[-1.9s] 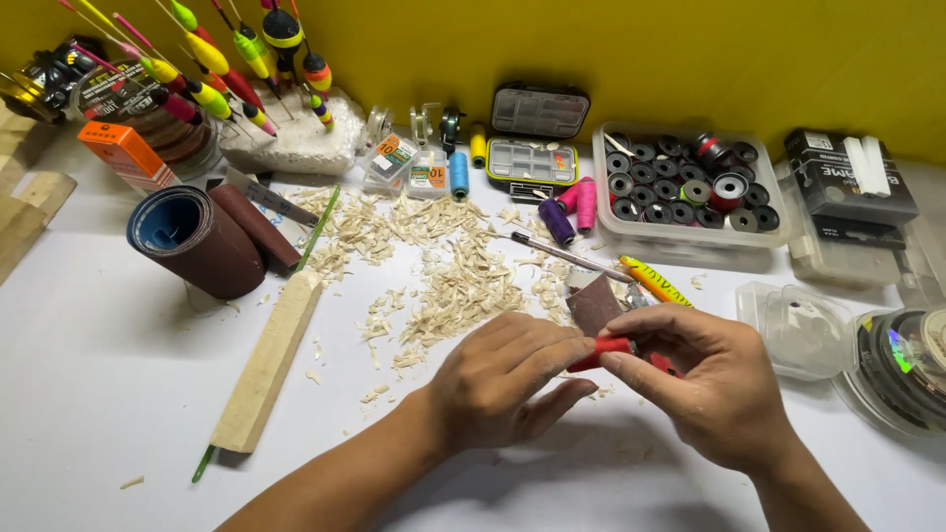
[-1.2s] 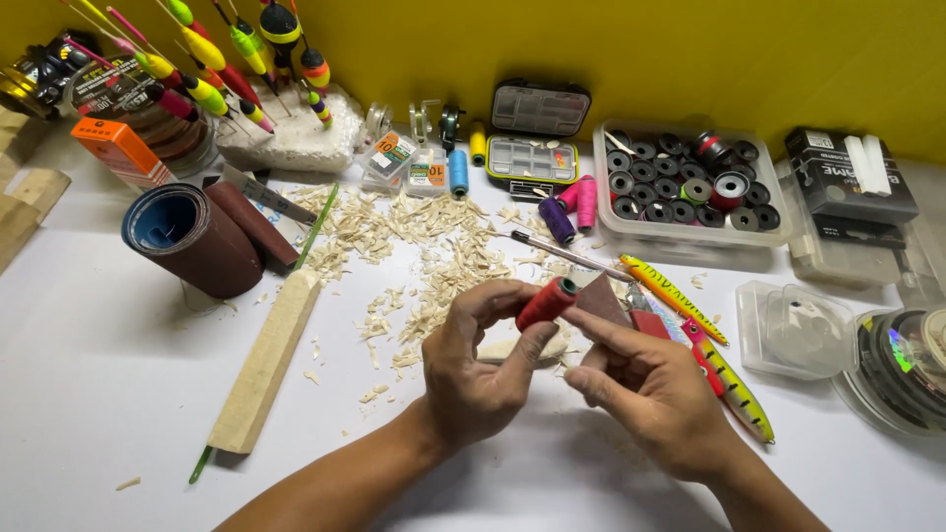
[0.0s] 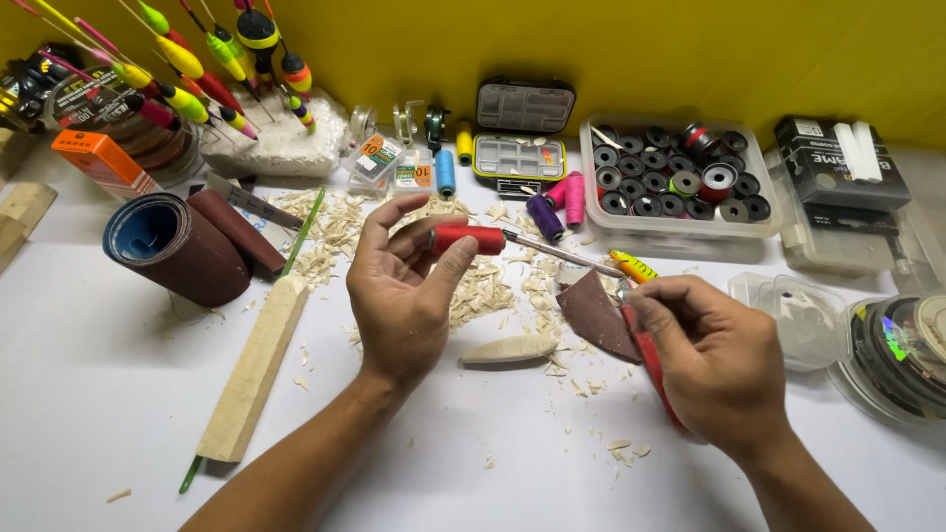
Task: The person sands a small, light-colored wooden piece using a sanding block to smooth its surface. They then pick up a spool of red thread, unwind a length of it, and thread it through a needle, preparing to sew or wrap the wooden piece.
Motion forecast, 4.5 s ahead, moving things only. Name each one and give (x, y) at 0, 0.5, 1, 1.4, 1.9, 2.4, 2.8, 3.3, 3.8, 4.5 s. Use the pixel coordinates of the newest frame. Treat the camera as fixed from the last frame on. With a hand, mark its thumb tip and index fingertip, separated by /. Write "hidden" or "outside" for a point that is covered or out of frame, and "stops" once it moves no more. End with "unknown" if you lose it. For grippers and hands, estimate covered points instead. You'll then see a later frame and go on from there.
red thread spool: (467, 239) (430, 226) (353, 192) (469, 254) (446, 265) (417, 278) (272, 205) (389, 260) hidden hidden
strand of red thread: (562, 272) (573, 249) (546, 227) hidden hidden hidden hidden hidden hidden hidden
left hand: (471, 243)/(432, 200) (426, 216)/(405, 193) (343, 175)/(316, 170) (476, 251)/(483, 209) (594, 375)/(581, 356) (488, 247)/(477, 259) (343, 145)/(340, 164) (451, 239)/(442, 245) (567, 359)/(541, 365) (567, 368)/(542, 376)
right hand: (638, 303)/(632, 299) (696, 265)/(688, 268) (722, 257)/(714, 260) (683, 287)/(675, 297) (610, 357)/(603, 364) (658, 322)/(648, 322) (669, 308)/(661, 308) (676, 307)/(671, 306) (602, 366)/(599, 365) (589, 374)/(585, 372)

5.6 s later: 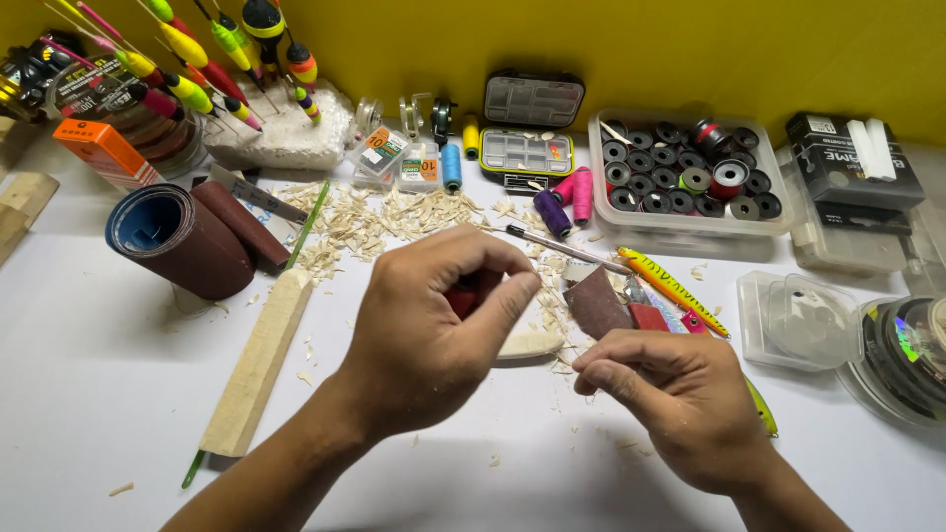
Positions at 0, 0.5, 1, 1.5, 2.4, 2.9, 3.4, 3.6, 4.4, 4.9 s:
red thread spool: (464, 299) (418, 250) (519, 346) hidden hidden (479, 316) (433, 281) (423, 277) (514, 347) (516, 345)
strand of red thread: (556, 322) (554, 272) hidden hidden hidden (634, 296) (585, 284) (558, 298) (594, 387) (557, 401)
left hand: (530, 277)/(529, 290) (478, 225)/(476, 250) (561, 352)/(557, 371) (552, 364)/(534, 330) (596, 371)/(597, 369) (564, 324)/(560, 332) (533, 271)/(523, 275) (521, 259)/(504, 274) (614, 365)/(604, 353) (605, 359)/(594, 348)
right hand: (588, 369)/(579, 385) (656, 307)/(637, 321) (764, 277)/(746, 288) (707, 288)/(691, 300) (705, 303)/(689, 316) (725, 275)/(709, 276) (659, 297)/(640, 303) (602, 329)/(595, 351) (583, 384)/(564, 352) (576, 379)/(552, 372)

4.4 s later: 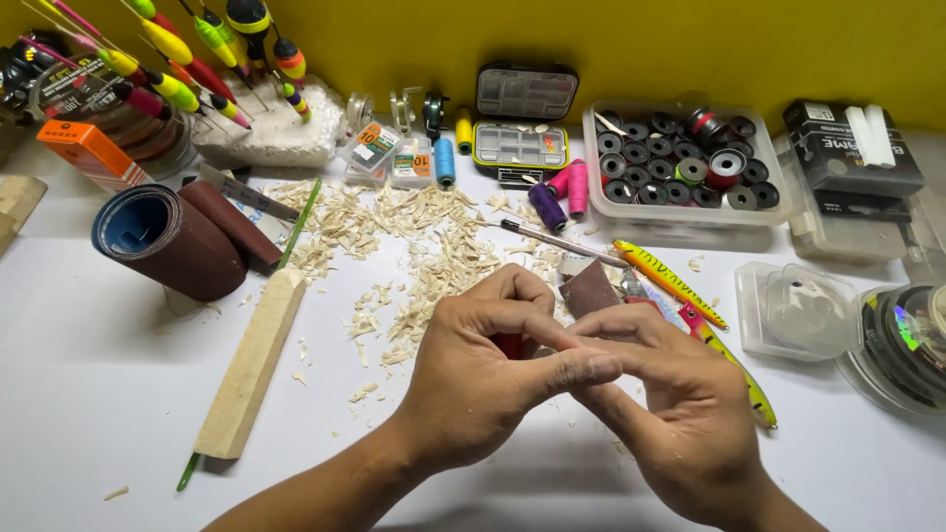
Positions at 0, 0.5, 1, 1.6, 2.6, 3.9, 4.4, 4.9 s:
red thread spool: (507, 343) (510, 340) (502, 327) (557, 407) stops
strand of red thread: (588, 381) (552, 396) (564, 354) (565, 322) (565, 334) (543, 351) (558, 360) (535, 358)
left hand: (608, 359)/(598, 347) (600, 353)/(588, 342) (569, 315)/(549, 333) (555, 288)/(551, 278) (533, 321)/(560, 282) (521, 325)/(537, 296) (547, 338)/(559, 325) (495, 345)/(526, 341)
right hand: (577, 378)/(558, 346) (570, 373)/(546, 367) (574, 345)/(553, 350) (575, 336)/(556, 356) (571, 348)/(549, 367) (563, 380)/(555, 319) (556, 378)/(547, 390) (558, 372)/(550, 381)

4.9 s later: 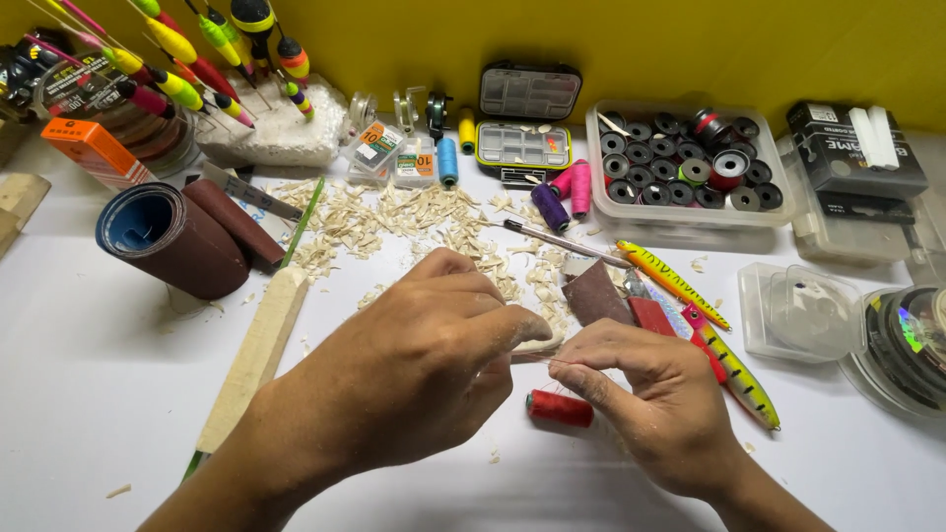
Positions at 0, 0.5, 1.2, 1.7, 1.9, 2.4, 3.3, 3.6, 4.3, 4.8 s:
strand of red thread: (538, 359) (539, 356) (529, 352) (519, 321) (516, 317) (503, 325) (526, 356) (560, 374) (560, 352) (586, 351)
left hand: (498, 345)/(530, 342) (496, 344)/(483, 375) (473, 337)/(463, 364) (435, 320)/(433, 342) (418, 308)/(415, 328) (408, 295)/(401, 320) (475, 358)/(477, 339) (528, 362)/(513, 389) (521, 348)/(510, 373) (592, 373)/(596, 367)
right hand: (561, 373)/(553, 382) (565, 369)/(555, 375) (563, 367)/(556, 375) (594, 337)/(570, 361) (588, 339)/(569, 358) (564, 366)/(556, 369) (563, 370)/(564, 374) (564, 384)/(561, 382) (575, 356)/(577, 363) (597, 355)/(592, 353)

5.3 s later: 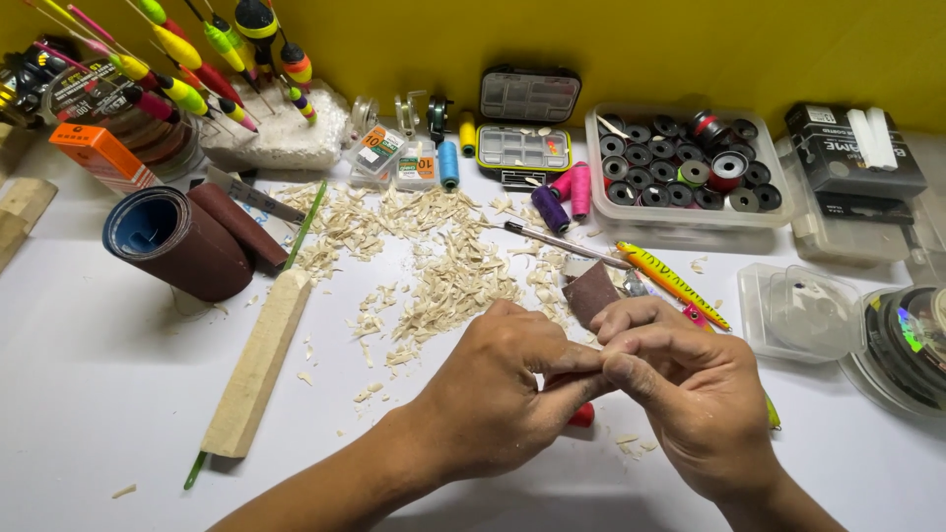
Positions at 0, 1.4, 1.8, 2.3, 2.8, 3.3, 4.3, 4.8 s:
strand of red thread: (603, 362) (637, 321) (613, 330) (617, 332) (601, 378) (613, 384) (626, 318) (632, 359)
left hand: (614, 378)/(618, 389) (586, 376)/(556, 388) (530, 368)/(505, 389) (523, 370)/(491, 384) (610, 406)/(631, 341) (629, 411)/(625, 414) (565, 343)/(564, 352) (591, 400)/(578, 406)
right hand: (614, 363)/(606, 360) (730, 280)/(724, 268) (717, 289)/(707, 281) (719, 300)/(708, 291) (644, 366)/(639, 363) (625, 390)/(618, 393) (724, 293)/(713, 284) (742, 293)/(719, 296)

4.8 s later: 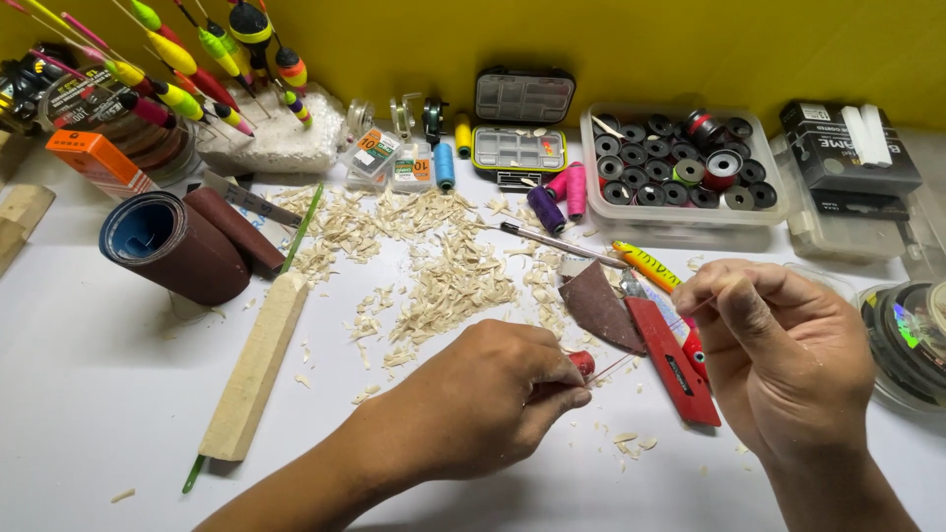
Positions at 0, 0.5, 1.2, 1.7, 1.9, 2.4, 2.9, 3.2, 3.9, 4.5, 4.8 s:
strand of red thread: (627, 356) (619, 369) (619, 381) (620, 380) (620, 381) (615, 376) (602, 375) (595, 382) (578, 376) (595, 387) (593, 386)
left hand: (586, 397)/(574, 404) (588, 409)/(577, 413) (588, 420)/(572, 425) (581, 421)/(573, 420) (580, 423)/(570, 424) (577, 416)/(567, 417) (575, 405)/(561, 411) (575, 391)/(563, 395) (574, 375)/(550, 384) (538, 389)/(521, 390) (576, 414)/(578, 375)
right hand: (734, 289)/(712, 292) (725, 284)/(708, 296) (719, 287)/(722, 263) (705, 292)/(723, 257) (701, 296)/(718, 262) (729, 277)/(718, 237) (768, 254)/(703, 208) (688, 289)/(668, 230) (588, 376)/(600, 338) (609, 371)/(624, 337) (604, 377)/(616, 354)

